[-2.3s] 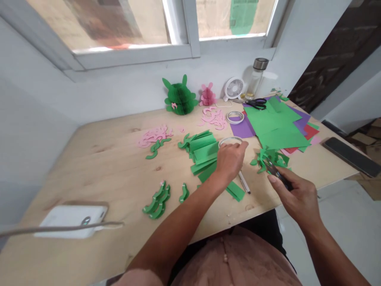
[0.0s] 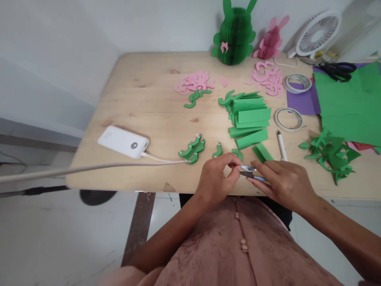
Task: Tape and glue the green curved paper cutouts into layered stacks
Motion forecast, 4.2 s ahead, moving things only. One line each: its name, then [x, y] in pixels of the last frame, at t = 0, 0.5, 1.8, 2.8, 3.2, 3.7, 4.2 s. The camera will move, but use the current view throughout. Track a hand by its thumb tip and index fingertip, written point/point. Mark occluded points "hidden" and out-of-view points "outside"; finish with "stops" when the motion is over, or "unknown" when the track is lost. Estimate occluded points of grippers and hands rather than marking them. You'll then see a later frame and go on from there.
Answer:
left hand: [237, 168]/[243, 170] [242, 165]/[240, 166] [239, 175]/[253, 166] [239, 173]/[255, 165] [239, 173]/[256, 164] [239, 172]/[255, 163] [240, 173]/[252, 167]

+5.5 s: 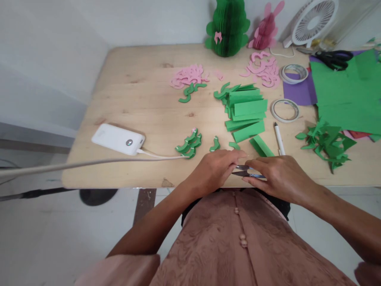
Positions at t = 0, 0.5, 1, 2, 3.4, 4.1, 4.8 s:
left hand: [234, 164]/[246, 157] [236, 163]/[246, 159] [239, 164]/[247, 159] [233, 163]/[241, 153] [238, 162]/[248, 152] [234, 163]/[242, 150] [233, 160]/[241, 147]
right hand: [247, 176]/[246, 166] [248, 177]/[246, 167] [248, 175]/[247, 166] [247, 173]/[251, 168] [245, 173]/[252, 168] [244, 170]/[254, 167] [244, 169]/[254, 168]

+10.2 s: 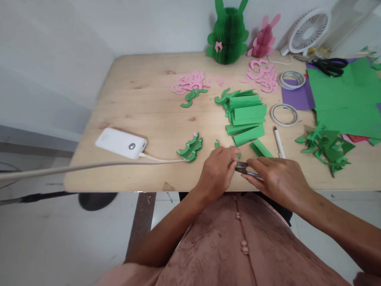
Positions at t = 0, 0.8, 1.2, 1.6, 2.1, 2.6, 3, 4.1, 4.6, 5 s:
blue-handled thread snips: [250, 171] [256, 169] [262, 171] [268, 172] [287, 160] [293, 154] [293, 151] [289, 152] stops
small piece of white tape: hidden [235, 161] [232, 162] [233, 163] [229, 171] [233, 170] [235, 165] [233, 167] [237, 171] [237, 169]
left hand: [234, 161]/[241, 155] [234, 161]/[225, 147] [231, 159]/[226, 147] [233, 163]/[222, 148] [231, 171]/[219, 155] [234, 168]/[225, 156] [233, 165]/[227, 149] [237, 167]/[226, 150] [239, 172]/[225, 149] [239, 170]/[226, 149]
right hand: [245, 172]/[252, 169] [252, 172]/[255, 165] [256, 174]/[258, 167] [260, 175]/[261, 167] [279, 160]/[284, 156] [284, 155]/[290, 151] [283, 151]/[289, 142] [294, 151]/[294, 142] [243, 175]/[233, 168] [245, 173]/[236, 169]

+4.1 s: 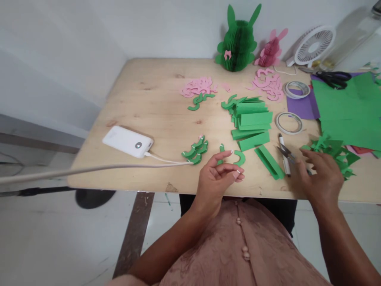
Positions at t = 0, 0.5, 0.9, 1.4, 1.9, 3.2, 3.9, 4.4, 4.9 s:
right hand: [298, 159]/[299, 150] [249, 180]/[240, 173] [251, 178]/[242, 174] [249, 179]/[242, 174] [247, 177]/[239, 172] [248, 177]/[241, 174] [247, 175]/[243, 176] [247, 178]/[240, 176] [246, 177]/[243, 179]

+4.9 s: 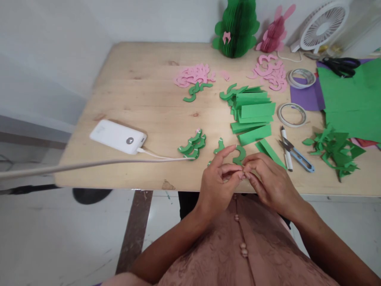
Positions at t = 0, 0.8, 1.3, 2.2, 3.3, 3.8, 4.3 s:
left hand: [244, 173]/[236, 147] [241, 174]/[239, 146] [241, 173]/[245, 149] [238, 173]/[231, 144] [216, 181]/[213, 161] [218, 177]/[216, 164] [221, 182]/[219, 170]
right hand: [248, 174]/[245, 176] [248, 171]/[247, 173] [246, 171]/[245, 173] [247, 173]/[244, 172] [331, 208]/[335, 213] [321, 225]/[326, 230] [316, 216]/[318, 217]

